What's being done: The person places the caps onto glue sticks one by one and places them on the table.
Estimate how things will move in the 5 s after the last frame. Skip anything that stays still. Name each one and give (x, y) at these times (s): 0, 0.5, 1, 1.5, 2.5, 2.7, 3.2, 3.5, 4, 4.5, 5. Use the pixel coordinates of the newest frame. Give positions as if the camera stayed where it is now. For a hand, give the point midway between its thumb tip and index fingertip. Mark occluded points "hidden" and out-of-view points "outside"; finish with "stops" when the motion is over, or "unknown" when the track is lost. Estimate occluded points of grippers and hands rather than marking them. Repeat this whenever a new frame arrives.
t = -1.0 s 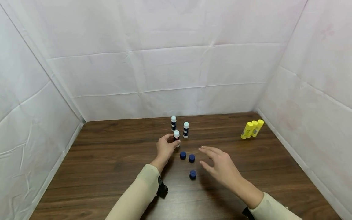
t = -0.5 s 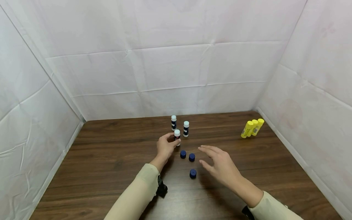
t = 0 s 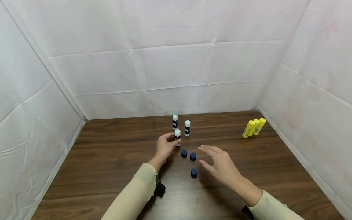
blue and white glue stick: (178, 136) (175, 136) (171, 135) (166, 136) (161, 140) (160, 141) (160, 144) (159, 146) (155, 148) (155, 149) (158, 147)
dark blue glue stick cap: (194, 173) (194, 173) (194, 173) (194, 172) (192, 173) (192, 173) (191, 168) (188, 159) (186, 153) (187, 150) (185, 148)
left hand: (181, 136) (178, 135) (174, 135) (170, 136) (163, 139) (163, 140) (162, 142) (161, 144) (157, 147) (157, 148) (159, 146)
right hand: (199, 152) (196, 155) (190, 162) (191, 168) (191, 172) (192, 172) (189, 167) (186, 158) (188, 152) (188, 150) (187, 147)

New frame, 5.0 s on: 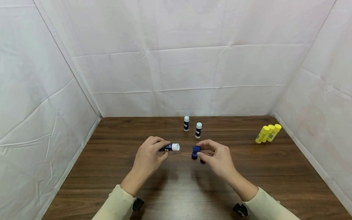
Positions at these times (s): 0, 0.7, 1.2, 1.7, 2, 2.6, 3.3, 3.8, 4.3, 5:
blue and white glue stick: (169, 147) (173, 149) (174, 149) (175, 150) (176, 150) (180, 150) (182, 152) stops
dark blue glue stick cap: (196, 149) (189, 148) (188, 148) (187, 149) (187, 150) (188, 150) (190, 151) stops
left hand: (170, 146) (174, 148) (176, 148) (177, 148) (178, 148) (181, 148) (184, 150) (185, 149) (186, 151) (188, 150)
right hand: (198, 148) (191, 146) (189, 147) (188, 148) (189, 149) (190, 149) (192, 149) stops

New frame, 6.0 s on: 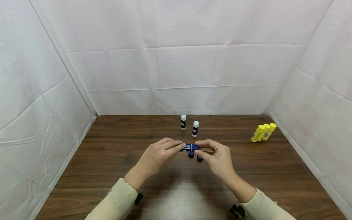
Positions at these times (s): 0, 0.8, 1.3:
blue and white glue stick: (186, 148) (200, 148) (214, 146)
dark blue glue stick cap: (195, 147) (213, 146) (226, 144)
right hand: (196, 146) (214, 145) (226, 142)

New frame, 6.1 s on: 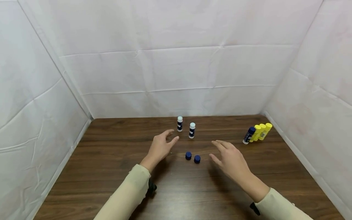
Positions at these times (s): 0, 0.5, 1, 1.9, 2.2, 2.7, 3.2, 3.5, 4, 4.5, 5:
left hand: (178, 132) (176, 126) (175, 123) (182, 122) (183, 122) (182, 122) (183, 121) (184, 121) (183, 121) (180, 121) (180, 126)
right hand: (211, 147) (203, 150) (198, 152) (196, 155) stops

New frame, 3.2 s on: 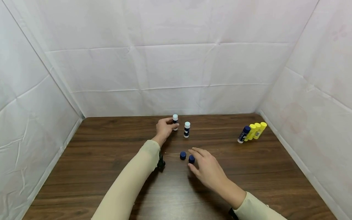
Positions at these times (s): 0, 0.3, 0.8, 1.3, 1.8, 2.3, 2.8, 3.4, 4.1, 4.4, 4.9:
blue and white glue stick: (175, 122) (176, 122) (174, 121) (172, 121) (171, 126) (168, 134) (161, 143) (160, 152) (157, 153) stops
dark blue glue stick cap: (191, 159) (191, 159) (191, 159) (191, 159) (191, 159) (192, 158) (192, 158) (193, 157) (191, 155) (189, 154) (185, 153)
left hand: (178, 120) (179, 120) (177, 120) (175, 120) (174, 126) (172, 134) (166, 142) (164, 151) (161, 152) stops

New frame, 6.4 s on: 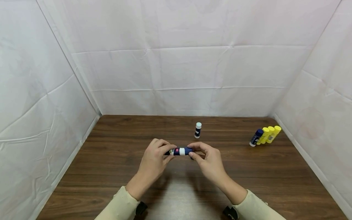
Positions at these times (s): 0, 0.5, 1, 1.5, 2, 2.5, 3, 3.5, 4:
blue and white glue stick: (175, 152) (175, 151) (177, 151) (178, 151) (180, 151) (181, 152) (181, 152) (183, 154) (185, 154)
left hand: (177, 150) (177, 150) (179, 150) (180, 149) (181, 150) (183, 150) (183, 151) (184, 152) (185, 152)

